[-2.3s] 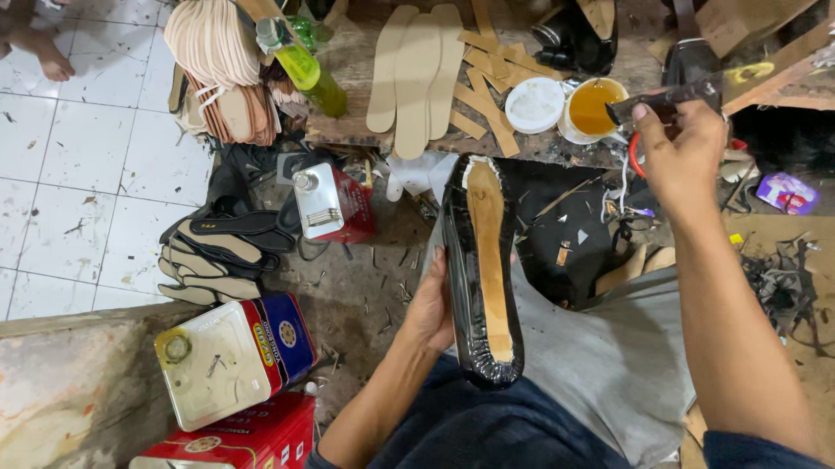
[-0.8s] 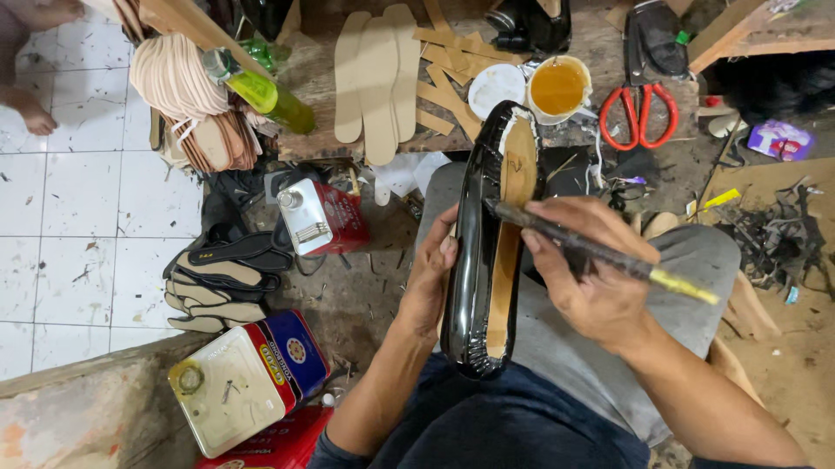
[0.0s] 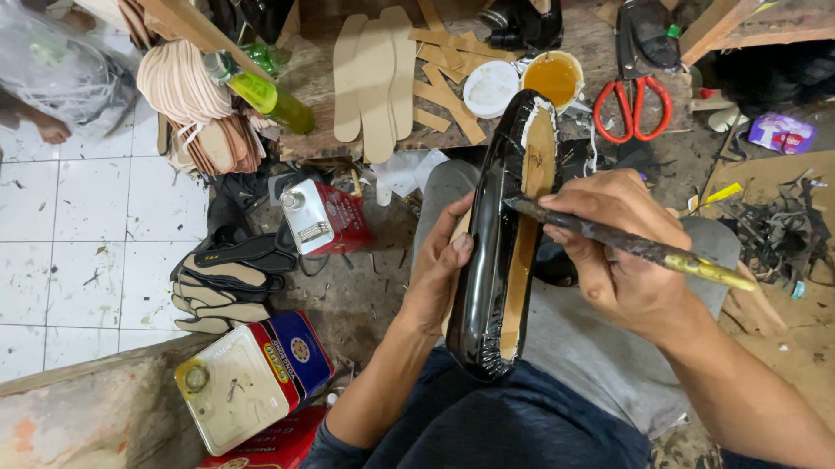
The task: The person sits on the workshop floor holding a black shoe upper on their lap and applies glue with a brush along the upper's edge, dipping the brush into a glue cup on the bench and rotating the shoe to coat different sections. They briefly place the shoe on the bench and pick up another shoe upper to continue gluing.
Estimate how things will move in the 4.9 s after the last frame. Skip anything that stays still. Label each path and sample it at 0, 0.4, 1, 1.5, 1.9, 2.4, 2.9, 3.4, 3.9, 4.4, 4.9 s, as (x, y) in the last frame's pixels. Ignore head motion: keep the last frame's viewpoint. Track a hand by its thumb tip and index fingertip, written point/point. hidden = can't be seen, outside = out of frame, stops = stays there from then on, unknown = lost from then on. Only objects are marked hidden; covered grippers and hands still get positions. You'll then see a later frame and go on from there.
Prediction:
glossy black shoe upper on a last: (505, 234) (503, 232) (495, 219) (494, 216) (489, 211) (508, 239) (439, 208) (422, 220) (450, 201) (489, 195) (502, 207)
glue brush with yellow-tipped handle: (629, 244) (616, 269) (611, 307) (595, 317) (577, 347) (648, 128) (606, 91) (564, 60) (618, 62) (631, 205) (661, 157)
left hand: (468, 241)/(480, 196) (466, 237)/(477, 194) (454, 236)/(465, 191) (449, 232)/(466, 190) (447, 225)/(463, 177) (421, 240)/(491, 186) (417, 262)/(378, 197) (428, 267)/(380, 214) (449, 244)/(415, 198) (475, 241)/(456, 201) (488, 252)/(474, 217)
right hand: (547, 221)/(554, 198) (539, 246)/(545, 223) (560, 278)/(541, 247) (537, 280)/(526, 254) (531, 311)/(520, 274) (611, 162)/(601, 107) (566, 120)/(561, 93) (551, 85)/(570, 82) (569, 100)/(564, 98) (553, 202)/(555, 178) (579, 179)/(579, 161)

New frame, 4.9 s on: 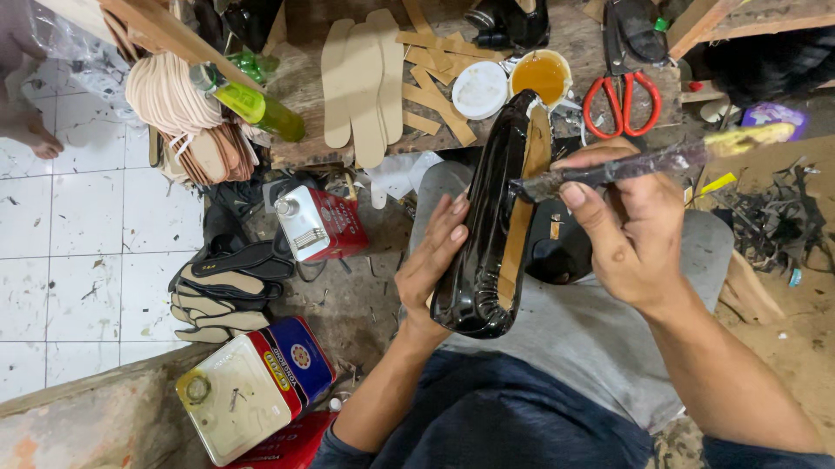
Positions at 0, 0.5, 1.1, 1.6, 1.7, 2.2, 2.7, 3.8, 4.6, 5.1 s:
glossy black shoe upper on a last: (494, 215) (489, 208) (477, 205) (477, 206) (477, 206) (481, 207) (483, 206) (459, 214) (452, 194) (485, 201)
glue brush with yellow-tipped handle: (650, 162) (626, 218) (613, 261) (616, 251) (625, 235) (638, 229) (627, 277) (621, 51) (608, 161) (642, 233)
left hand: (482, 259)/(467, 226) (479, 250)/(464, 215) (472, 249)/(452, 210) (473, 249)/(451, 208) (473, 247)/(451, 208) (474, 251)/(453, 214) (474, 248)/(456, 210) (459, 256)/(430, 210) (459, 240)/(428, 193) (481, 245)/(457, 203)
right hand: (569, 185)/(569, 167) (546, 243)/(545, 220) (534, 257)/(536, 229) (526, 258)/(530, 232) (532, 246)/(533, 223) (543, 227)/(544, 206) (531, 274)/(533, 249) (575, 79)/(585, 81) (540, 188)/(538, 173) (550, 241)/(551, 218)

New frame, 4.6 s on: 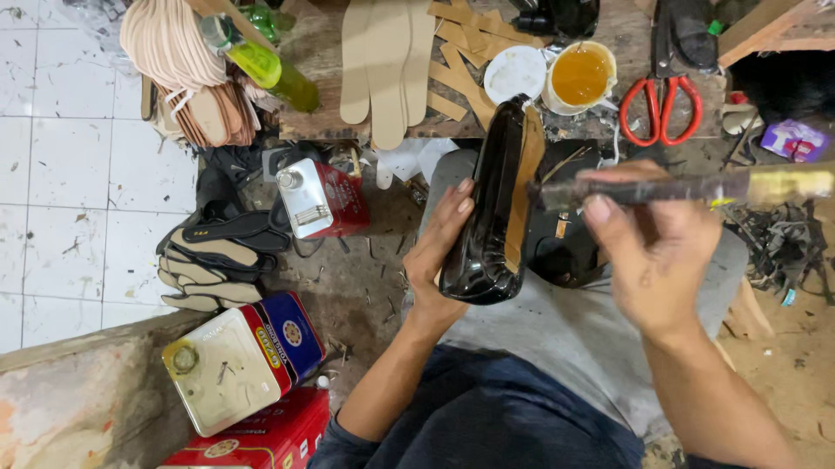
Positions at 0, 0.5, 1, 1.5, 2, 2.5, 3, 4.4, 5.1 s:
glossy black shoe upper on a last: (494, 202) (537, 217) (537, 223) (536, 223) (536, 223) (543, 247) (542, 262) (525, 275) (519, 288)
glue brush with yellow-tipped handle: (681, 189) (727, 282) (713, 287) (711, 347) (706, 342) (694, 371) (685, 347) (677, 379) (634, 345)
left hand: (494, 250)/(470, 198) (524, 262)/(508, 218) (524, 265)/(513, 224) (522, 268)/(512, 223) (523, 270)/(511, 223) (529, 286)/(519, 220) (533, 300)/(527, 229) (523, 319)/(522, 263) (470, 271)/(476, 228)
right hand: (596, 208)/(596, 191) (614, 275)/(620, 251) (604, 288)/(610, 265) (599, 324)/(599, 298) (594, 323)/(596, 296) (579, 332)/(578, 306) (596, 321)/(588, 295) (573, 310)/(586, 287) (549, 275)/(572, 251)

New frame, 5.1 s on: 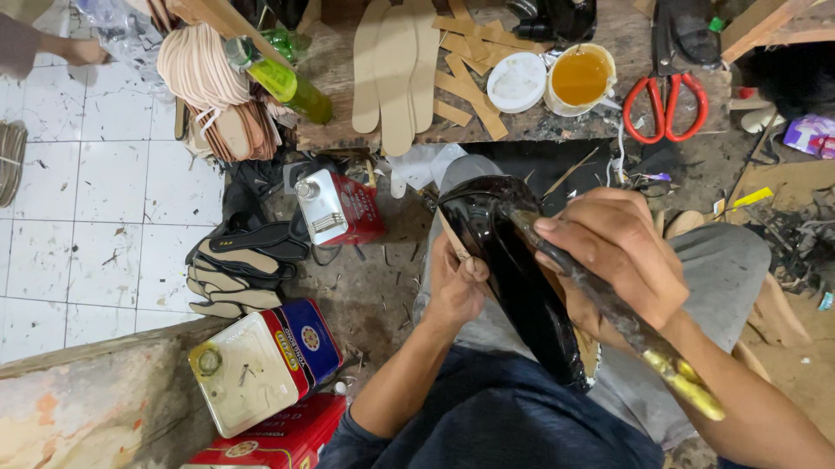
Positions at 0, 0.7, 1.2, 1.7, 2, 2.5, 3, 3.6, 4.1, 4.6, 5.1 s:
glossy black shoe upper on a last: (519, 278) (519, 285) (515, 289) (516, 294) (518, 294) (512, 289) (503, 282) (494, 274) (479, 260) (504, 287) (507, 278)
glue brush with yellow-tipped handle: (616, 313) (617, 305) (607, 305) (600, 306) (598, 309) (591, 317) (587, 334) (589, 357) (587, 383) (658, 252) (676, 222)
left hand: (470, 260)/(477, 222) (478, 257)/(484, 223) (467, 247)/(494, 220) (464, 237)/(496, 218) (460, 236)/(496, 219) (456, 233)/(488, 220) (444, 225)/(478, 203) (434, 218)/(461, 203) (420, 211)/(452, 194) (450, 259)/(488, 202) (474, 255)/(486, 204)
right hand: (536, 251)/(553, 224) (545, 241)/(551, 221) (546, 249)/(545, 223) (534, 251)/(536, 224) (537, 266)/(541, 227) (538, 271)/(537, 239) (546, 293)/(532, 255) (547, 313)/(537, 276) (537, 350)/(523, 318) (540, 245)/(548, 221) (562, 232)/(572, 211)

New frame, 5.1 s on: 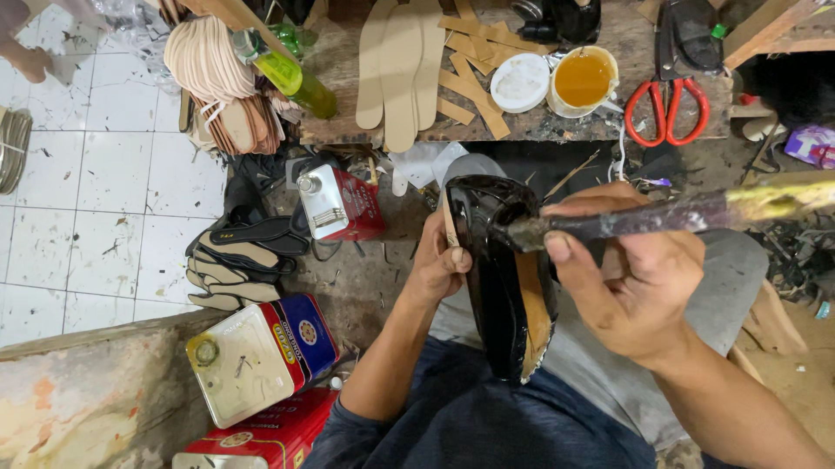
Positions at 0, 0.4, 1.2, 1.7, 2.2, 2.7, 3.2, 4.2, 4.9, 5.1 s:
glossy black shoe upper on a last: (504, 274) (501, 271) (488, 256) (485, 258) (482, 252) (473, 259) (508, 232) (493, 227) (498, 227) (510, 234)
glue brush with yellow-tipped handle: (668, 215) (678, 179) (650, 246) (617, 312) (549, 316) (689, 292) (735, 230) (702, 174) (678, 245) (628, 318)
left hand: (471, 248)/(485, 200) (463, 251)/(486, 200) (427, 243)/(485, 190) (426, 249)/(465, 180) (440, 249)/(468, 176) (407, 215)/(494, 196) (448, 191)/(480, 175) (517, 269)/(472, 224) (450, 182)/(488, 171) (467, 193)/(491, 172)
right hand: (557, 224)/(567, 203) (573, 211)/(579, 196) (574, 232)/(584, 208) (529, 248)/(551, 216) (510, 247)/(523, 227) (634, 270)/(647, 239) (681, 229)/(721, 187) (628, 198)/(698, 153) (612, 245)/(618, 219) (561, 261)/(572, 249)

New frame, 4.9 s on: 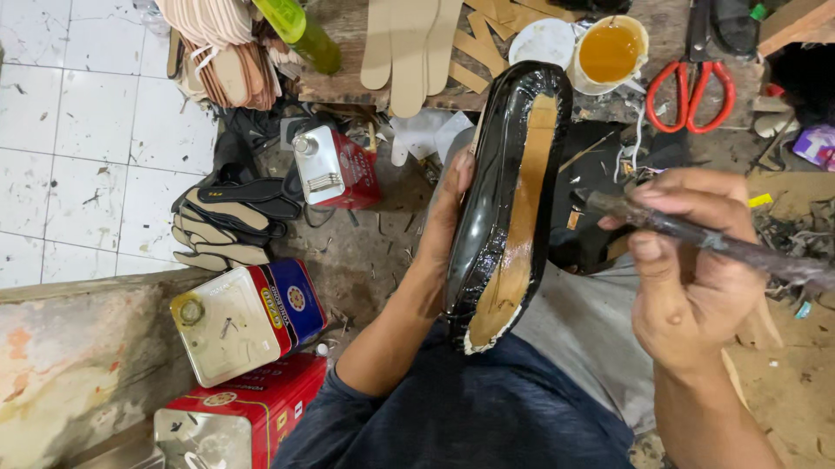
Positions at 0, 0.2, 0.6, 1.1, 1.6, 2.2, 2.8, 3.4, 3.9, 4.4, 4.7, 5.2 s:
glossy black shoe upper on a last: (509, 206) (521, 215) (520, 209) (525, 211) (516, 186) (517, 188) (498, 200) (493, 207) (629, 167) (637, 207) (453, 86) outside
glue brush with yellow-tipped handle: (711, 240) (644, 311) (595, 349) (578, 331) (625, 384) (695, 225) (572, 222) (674, 242) (747, 110) (739, 118) (684, 159) (719, 280)
left hand: (463, 154)/(503, 146) (482, 166)/(507, 147) (481, 165)/(505, 150) (485, 161)/(505, 151) (469, 148)/(501, 117) (475, 139)/(524, 137) (462, 151)/(509, 151) (464, 147)/(517, 158) (532, 172)/(541, 127) (514, 268)/(521, 198) (427, 169)/(413, 137) outside
right hand: (638, 234)/(646, 207) (577, 247)/(592, 236) (562, 280)/(558, 256) (547, 276)/(549, 257) (551, 358)/(545, 307) (600, 200)/(617, 182) (538, 250)/(531, 233) (595, 242)/(592, 218) (728, 126)/(716, 105) (681, 118)/(679, 110) (650, 169)/(660, 157) (681, 271)/(702, 254)

